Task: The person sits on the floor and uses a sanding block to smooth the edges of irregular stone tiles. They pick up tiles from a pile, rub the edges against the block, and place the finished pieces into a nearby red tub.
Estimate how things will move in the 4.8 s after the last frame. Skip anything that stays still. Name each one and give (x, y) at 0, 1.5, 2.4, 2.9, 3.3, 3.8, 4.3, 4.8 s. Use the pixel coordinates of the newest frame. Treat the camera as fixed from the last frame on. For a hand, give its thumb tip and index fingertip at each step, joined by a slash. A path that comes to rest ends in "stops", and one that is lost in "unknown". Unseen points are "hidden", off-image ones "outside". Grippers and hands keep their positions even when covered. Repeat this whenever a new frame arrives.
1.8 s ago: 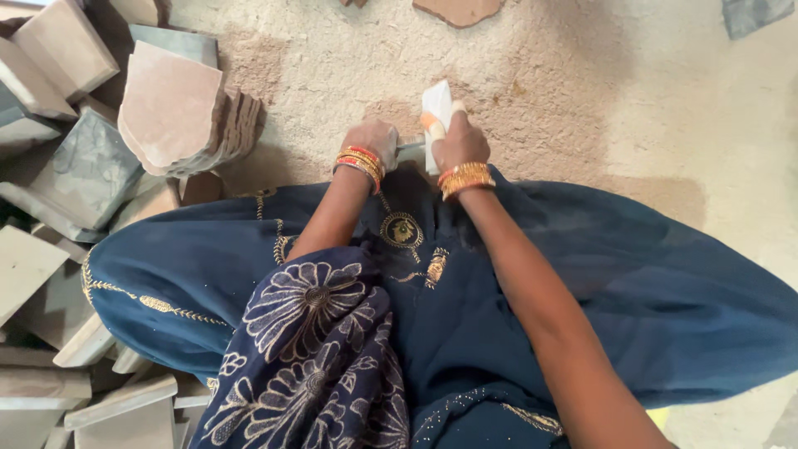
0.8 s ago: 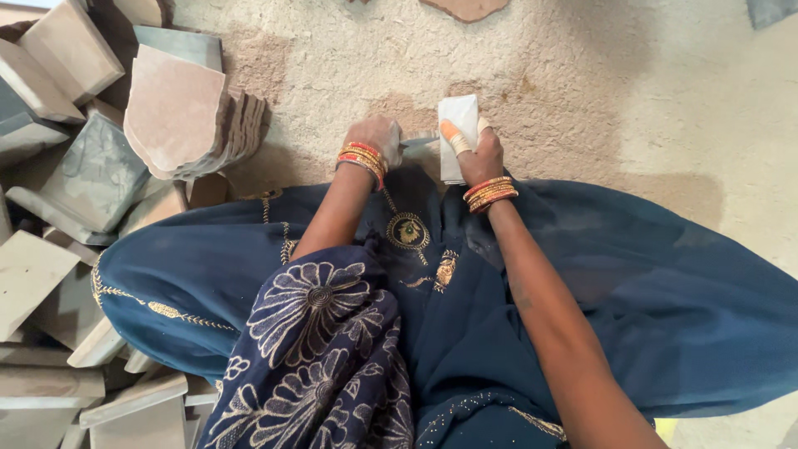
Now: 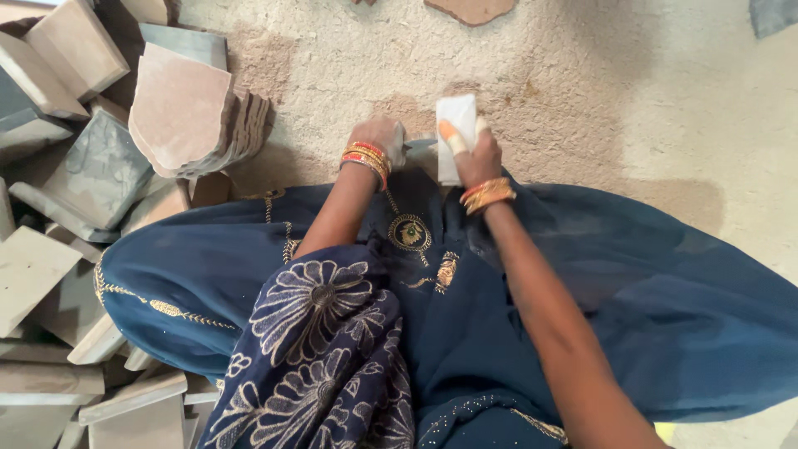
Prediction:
white sanding block: (456, 137) (434, 120) (442, 107) (435, 121) (432, 105) (423, 94) (443, 117) (409, 145)
small dark grey stone tile: (420, 150) (418, 151) (422, 151) (420, 146) (419, 150) (416, 143) (401, 134) (387, 144)
left hand: (399, 151)/(395, 148) (406, 144)/(402, 143) (408, 153)/(403, 147) (407, 147)/(403, 143) (406, 148)/(402, 144) (410, 146)/(405, 143) (379, 138)/(379, 131) (389, 142)/(393, 131)
right hand: (445, 126)/(465, 126) (441, 134)/(454, 123) (448, 112)/(462, 102) (443, 148)/(453, 139) (438, 131)/(451, 118) (432, 116)/(442, 108) (429, 115)/(453, 111) (416, 158)/(419, 134)

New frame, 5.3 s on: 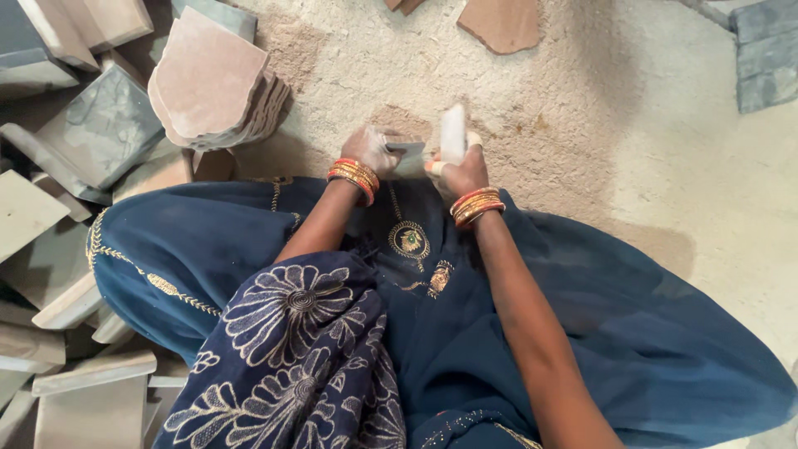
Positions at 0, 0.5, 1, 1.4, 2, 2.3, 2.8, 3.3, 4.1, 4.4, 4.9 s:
white sanding block: (453, 136) (404, 130) (427, 130) (432, 138) (423, 125) (449, 145) (421, 118) (424, 109) (455, 150) (439, 154) (435, 150)
right hand: (433, 160)/(460, 130) (420, 153)/(419, 127) (423, 154)/(424, 136) (424, 149)/(430, 113) (434, 144)/(436, 142) (443, 143)/(440, 148) (420, 127)/(439, 122) (426, 126)/(441, 119) (449, 147)/(456, 152) (428, 152)/(432, 156) (421, 140)/(439, 140)

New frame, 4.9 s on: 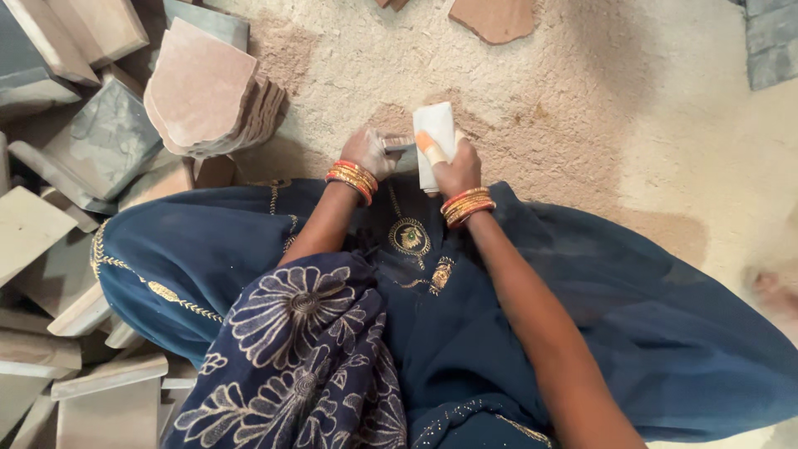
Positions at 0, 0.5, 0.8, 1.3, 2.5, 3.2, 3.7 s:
white sanding block: (435, 145) (433, 144) (432, 128) (420, 117) (423, 105) (421, 134) (405, 118)
small dark grey stone tile: (400, 150) (400, 151) (402, 153) (401, 153) (405, 141) (400, 130) (389, 132)
left hand: (397, 155)/(408, 139) (404, 159)/(408, 142) (397, 163)/(410, 145) (400, 163)/(409, 147) (418, 153)/(418, 134) (395, 139)/(404, 126) (388, 147)/(395, 123)
right hand: (421, 136)/(439, 135) (423, 140)/(439, 142) (423, 127)/(440, 127) (410, 118)/(431, 122) (430, 125)/(441, 117) (409, 127)/(416, 131) (392, 118)/(412, 120)

